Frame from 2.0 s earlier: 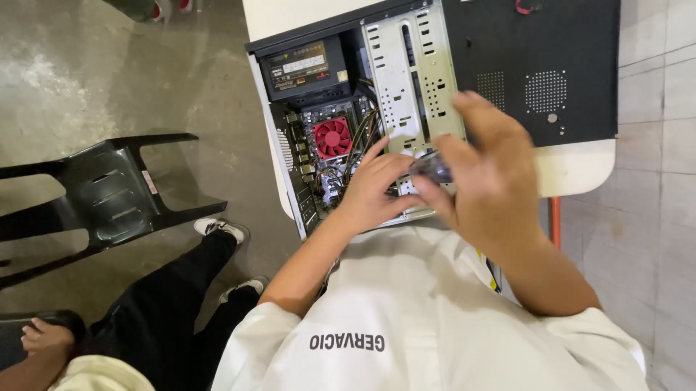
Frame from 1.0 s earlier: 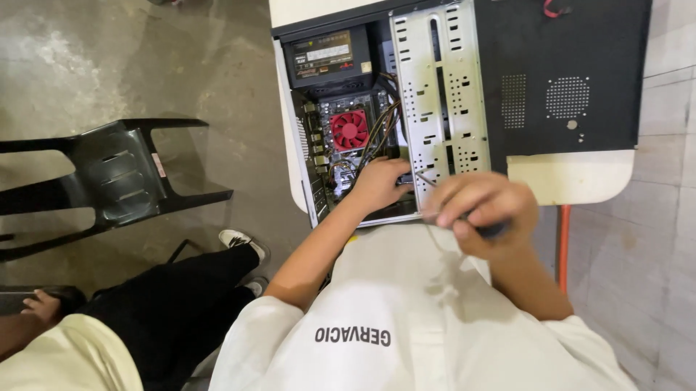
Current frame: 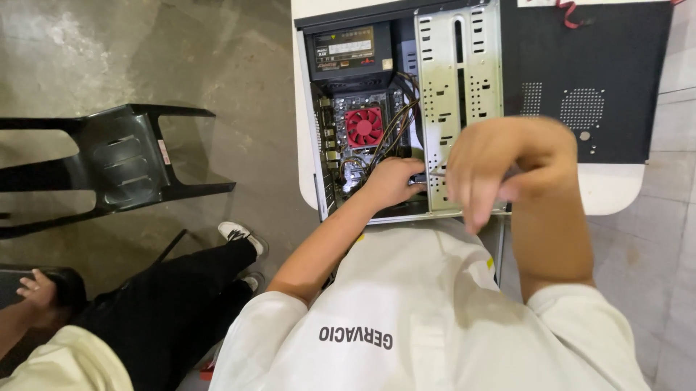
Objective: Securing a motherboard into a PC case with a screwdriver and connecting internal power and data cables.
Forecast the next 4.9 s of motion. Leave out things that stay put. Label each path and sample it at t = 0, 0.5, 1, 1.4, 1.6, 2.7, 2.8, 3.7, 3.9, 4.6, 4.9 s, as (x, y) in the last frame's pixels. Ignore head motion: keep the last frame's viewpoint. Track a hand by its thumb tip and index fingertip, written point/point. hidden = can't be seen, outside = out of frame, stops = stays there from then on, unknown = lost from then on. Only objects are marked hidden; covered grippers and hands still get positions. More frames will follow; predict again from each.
black-handled screwdriver: (495, 177) (486, 180) (454, 160) (489, 190) (494, 159) (484, 164) (490, 154) (486, 195) (491, 185) (496, 176) (510, 211)
right hand: (502, 193)/(479, 226) (557, 177)/(541, 170) (430, 176)/(416, 181) (499, 221)/(480, 219) (516, 184)/(489, 198) (540, 151)/(480, 149) (524, 139)/(484, 136) (480, 212)/(469, 235) (537, 184)/(501, 168) (534, 180)/(493, 179) (531, 244)/(497, 254)

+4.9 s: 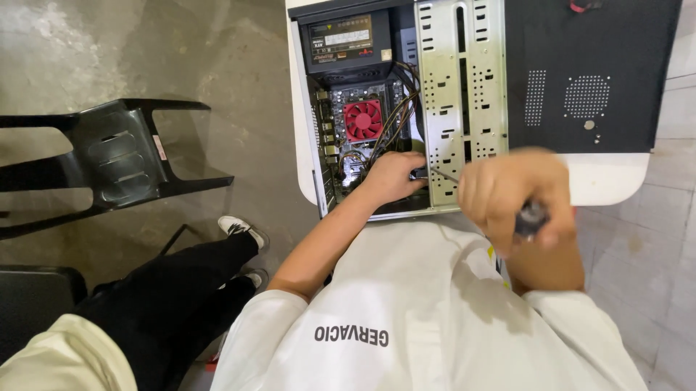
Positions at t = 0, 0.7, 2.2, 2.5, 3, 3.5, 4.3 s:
black-handled screwdriver: (520, 212) (525, 164) (661, 184) (672, 167) (549, 193) (551, 191) (541, 92)
open PC case: (402, 109) (402, 109) (402, 109) (402, 109) (426, 105) (418, 107) (412, 110)
left hand: (424, 183)/(427, 169) (425, 183)/(429, 170) (344, 144)/(345, 127) (315, 72)/(290, 35) (354, 44)/(338, 4) (374, 76)/(388, 21) (367, 178)/(358, 159)
right hand: (542, 248)/(505, 257) (516, 187)/(502, 187) outside (622, 149)/(640, 129) (514, 188)/(526, 175) (519, 189)/(522, 168) (529, 73)/(543, 70)

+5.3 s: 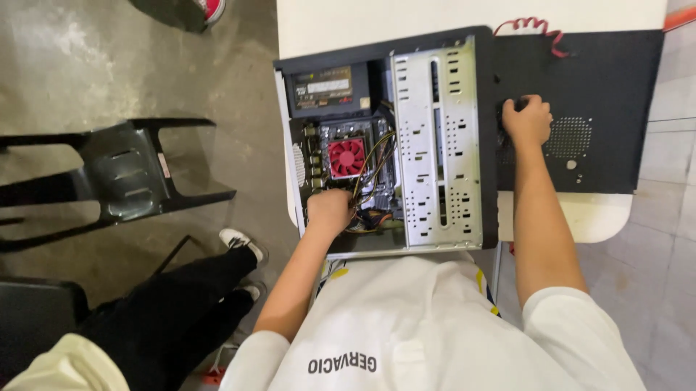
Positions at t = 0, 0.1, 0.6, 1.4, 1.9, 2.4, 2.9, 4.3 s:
coiled red SATA cable: (538, 26) (538, 26) (550, 29) (427, 135) (404, 178) (407, 181) (417, 164) (404, 163)
yellow and black power cable bundle: (374, 161) (375, 160) (348, 121) (341, 158) stops
left hand: (349, 210)/(346, 204) (351, 208)/(344, 208) (313, 113)/(320, 125) (389, 216)/(396, 184) (347, 201)/(357, 195) (369, 194)/(368, 194) (380, 189)/(373, 176) (393, 184)/(386, 178)
right hand: (510, 98)/(529, 97) (540, 76)/(563, 73) (591, 53)/(587, 56) (406, 208)/(410, 203) (457, 208)/(513, 161) (478, 219)/(475, 197) (421, 230)/(426, 221) (399, 200)/(394, 197)

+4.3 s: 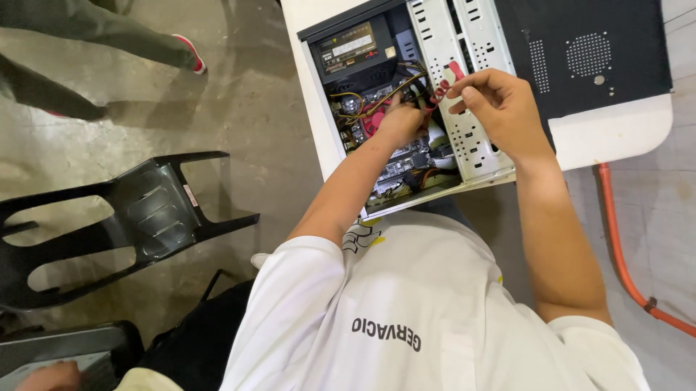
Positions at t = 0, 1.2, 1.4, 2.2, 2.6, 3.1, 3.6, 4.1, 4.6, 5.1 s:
coiled red SATA cable: (444, 87) (444, 82) (445, 81) (440, 79) (443, 95) (386, 120) (404, 113) (403, 111) (409, 113) (411, 113)
left hand: (427, 135)/(419, 131) (427, 130)/(424, 127) (428, 133)/(422, 130) (427, 134)/(425, 132) (418, 136)/(410, 83) (418, 152)/(412, 142) (420, 148)/(429, 151) (412, 144)/(425, 142) (427, 147)/(431, 153) (426, 145)/(430, 158)
right hand: (462, 89)/(454, 92) (459, 91)/(451, 94) (459, 91)/(451, 95) (451, 96)/(442, 96) (475, 131)/(488, 100) (449, 145)/(447, 113) (448, 160)/(443, 139) (444, 155)/(440, 140) stops

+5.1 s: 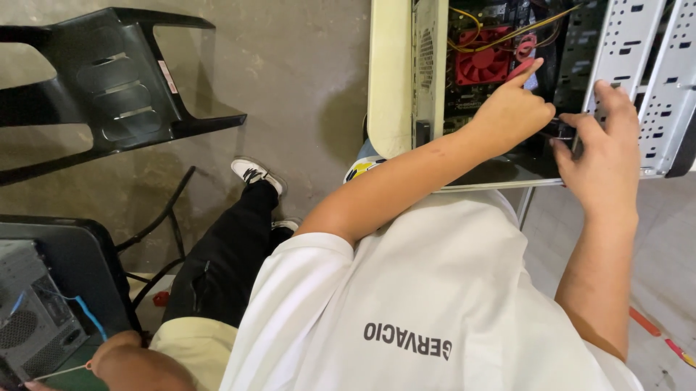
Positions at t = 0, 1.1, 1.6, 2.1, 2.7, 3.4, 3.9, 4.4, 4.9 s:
coiled red SATA cable: (525, 56) (512, 71) (521, 38) (518, 68) (519, 69) (523, 58) (526, 61) (525, 60) (518, 55)
left hand: (525, 107)/(526, 127) (535, 117)/(536, 113) (551, 90)/(552, 102) (516, 117)/(528, 121) (508, 118)/(521, 123) (515, 108)/(535, 115) (516, 114)/(533, 125) (520, 110)/(531, 126) (520, 97)/(533, 104)

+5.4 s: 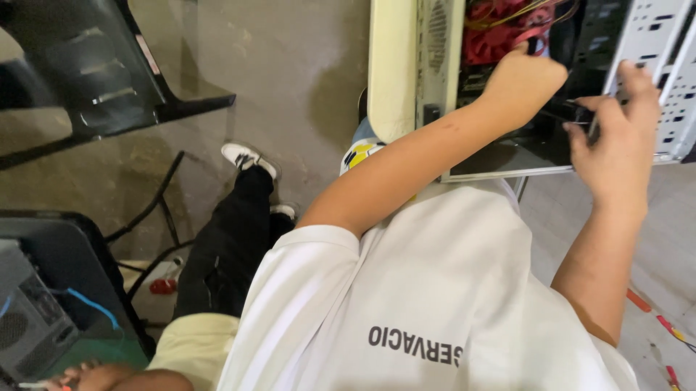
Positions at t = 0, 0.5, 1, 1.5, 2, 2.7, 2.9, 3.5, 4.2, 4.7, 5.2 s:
coiled red SATA cable: (533, 30) (539, 30) (529, 48) (530, 48) (530, 51) (529, 52) (526, 47) (524, 45) (518, 60) stops
left hand: (530, 82)/(545, 92) (530, 98)/(545, 101) (539, 94)/(544, 104) (547, 98)/(550, 104) (537, 103)/(545, 106) (540, 100)/(546, 105) (538, 101)/(544, 104) (533, 111)/(541, 101) (529, 115)/(546, 93) (559, 95)/(558, 100) (555, 96)/(547, 101)
right hand: (574, 123)/(585, 101) (584, 124)/(593, 101) (582, 125)/(597, 100) (585, 123)/(598, 97) (584, 123)/(599, 100) (587, 123)/(600, 100) (587, 122)/(602, 99) (586, 121)/(600, 100) (588, 123)/(601, 103) (590, 117)/(602, 98) (589, 117)/(602, 96)

